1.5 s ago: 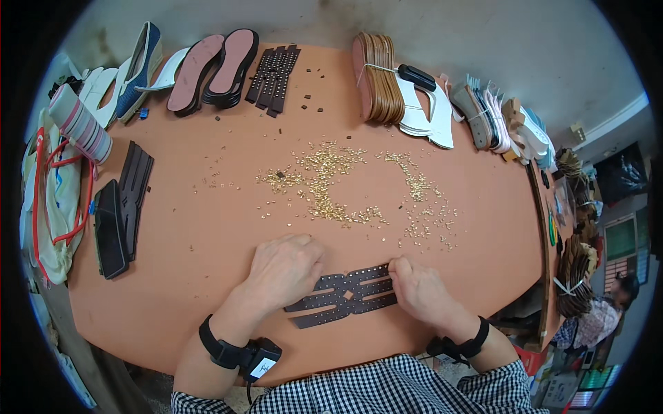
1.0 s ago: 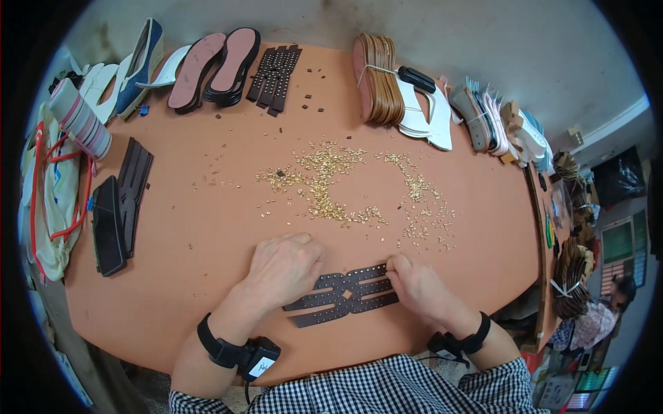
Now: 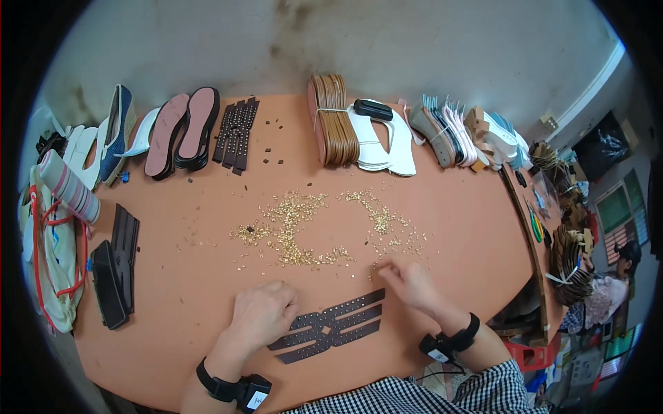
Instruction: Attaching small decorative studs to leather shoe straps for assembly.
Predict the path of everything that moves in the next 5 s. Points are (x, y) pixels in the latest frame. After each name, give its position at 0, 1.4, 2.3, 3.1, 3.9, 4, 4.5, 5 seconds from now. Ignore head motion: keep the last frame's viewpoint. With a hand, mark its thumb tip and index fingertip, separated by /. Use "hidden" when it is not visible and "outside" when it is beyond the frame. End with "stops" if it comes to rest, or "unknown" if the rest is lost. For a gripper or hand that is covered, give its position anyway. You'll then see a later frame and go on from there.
right hand: (383, 272)/(383, 269) (381, 291)/(382, 284) (367, 308)/(366, 302) (366, 307)/(365, 302) (367, 305)/(367, 302) (368, 304)/(367, 302) (371, 301)/(366, 298) (364, 303)/(367, 296)

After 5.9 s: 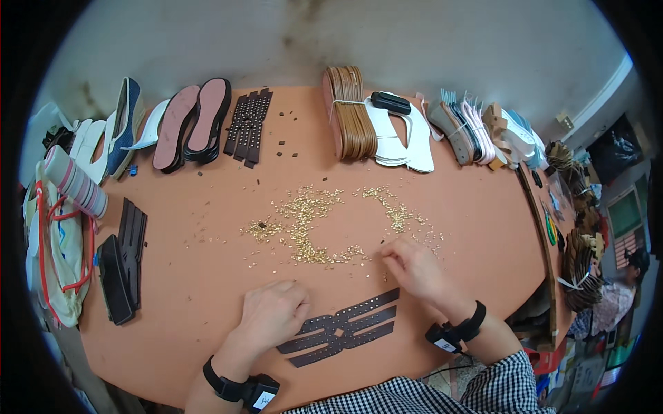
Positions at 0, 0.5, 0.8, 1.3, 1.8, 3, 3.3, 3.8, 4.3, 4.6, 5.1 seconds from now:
right hand: (390, 256)/(390, 251) (377, 260)/(374, 255) (380, 261)/(377, 256) (376, 263)/(372, 257) (377, 266)/(376, 258) (376, 310)/(376, 304) (378, 311)/(377, 305) (375, 313)/(375, 304) (374, 311)/(374, 303) (373, 305)/(373, 295) (373, 287)/(372, 279)

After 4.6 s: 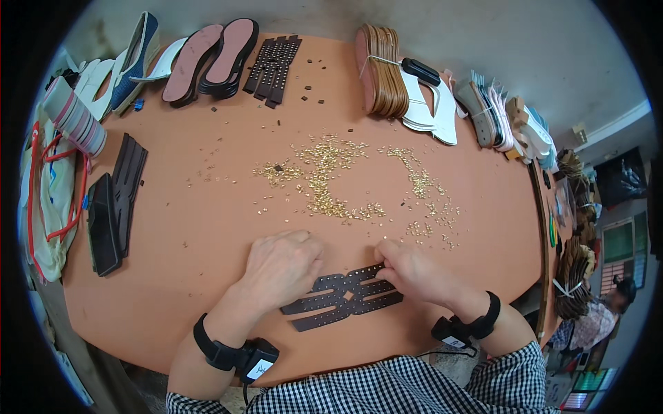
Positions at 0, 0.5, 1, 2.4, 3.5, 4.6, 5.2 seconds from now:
right hand: (383, 272)/(384, 261) (385, 252)/(385, 244) (390, 217)/(389, 211) (383, 280)/(382, 271) (377, 273)/(379, 267) (388, 219)/(386, 213) (387, 219)/(389, 214)

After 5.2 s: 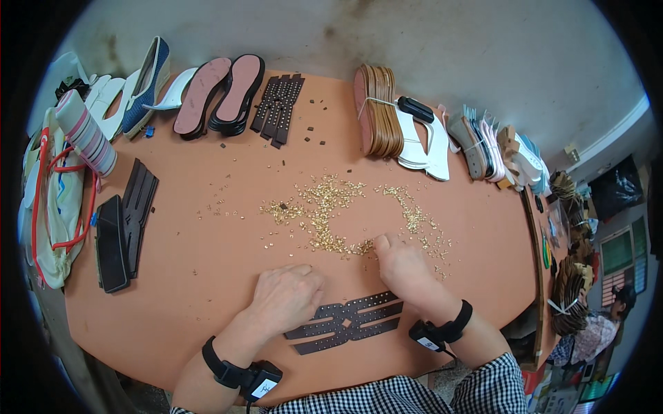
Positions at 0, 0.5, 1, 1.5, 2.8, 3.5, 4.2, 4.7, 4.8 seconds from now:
right hand: (382, 253)/(384, 248) (387, 272)/(390, 270) (377, 310)/(378, 301) (372, 311)/(373, 304) (388, 247)/(388, 241) (382, 250)/(382, 244) (387, 248)/(389, 243) (367, 313)/(369, 307) (368, 313)/(369, 306)

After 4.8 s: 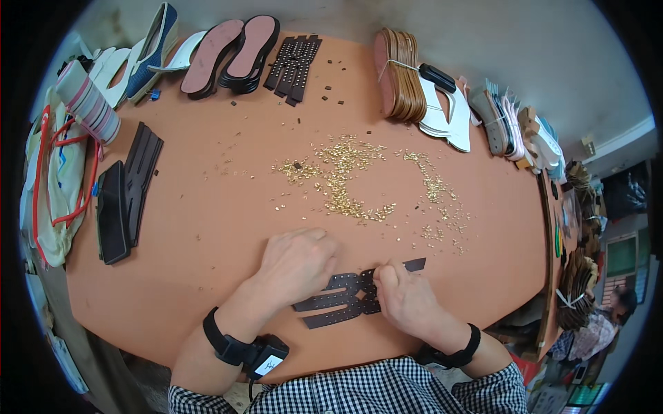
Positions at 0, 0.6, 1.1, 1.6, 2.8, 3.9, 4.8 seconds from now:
dark brown perforated leather shoe strap: (360, 294) (359, 294) (359, 294) (358, 294) (353, 296) (377, 288) (378, 289)
left hand: (329, 256)/(323, 255) (329, 256)/(324, 255) (328, 257)/(321, 256) (327, 257)/(321, 257) (315, 283)/(307, 273) (347, 287)/(349, 274) (349, 285)/(352, 274)
right hand: (381, 286)/(383, 278) (374, 285)/(377, 275) (372, 278)/(374, 270) (396, 225)/(396, 219) (391, 216)/(388, 210) (396, 208)/(392, 203) (394, 210)/(392, 206)

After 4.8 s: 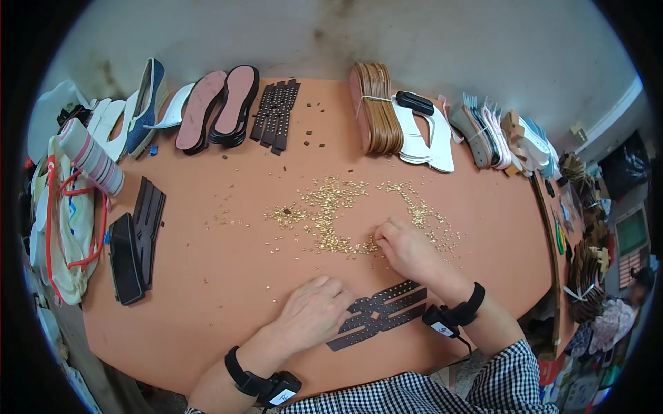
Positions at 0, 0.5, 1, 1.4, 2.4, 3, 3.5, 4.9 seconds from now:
right hand: (383, 240)/(381, 237) (384, 240)/(383, 234) (389, 294)/(389, 287) (380, 310)/(384, 300) (378, 303)/(380, 291) (385, 253)/(384, 252) (381, 236)/(380, 230) (378, 309)/(380, 300)

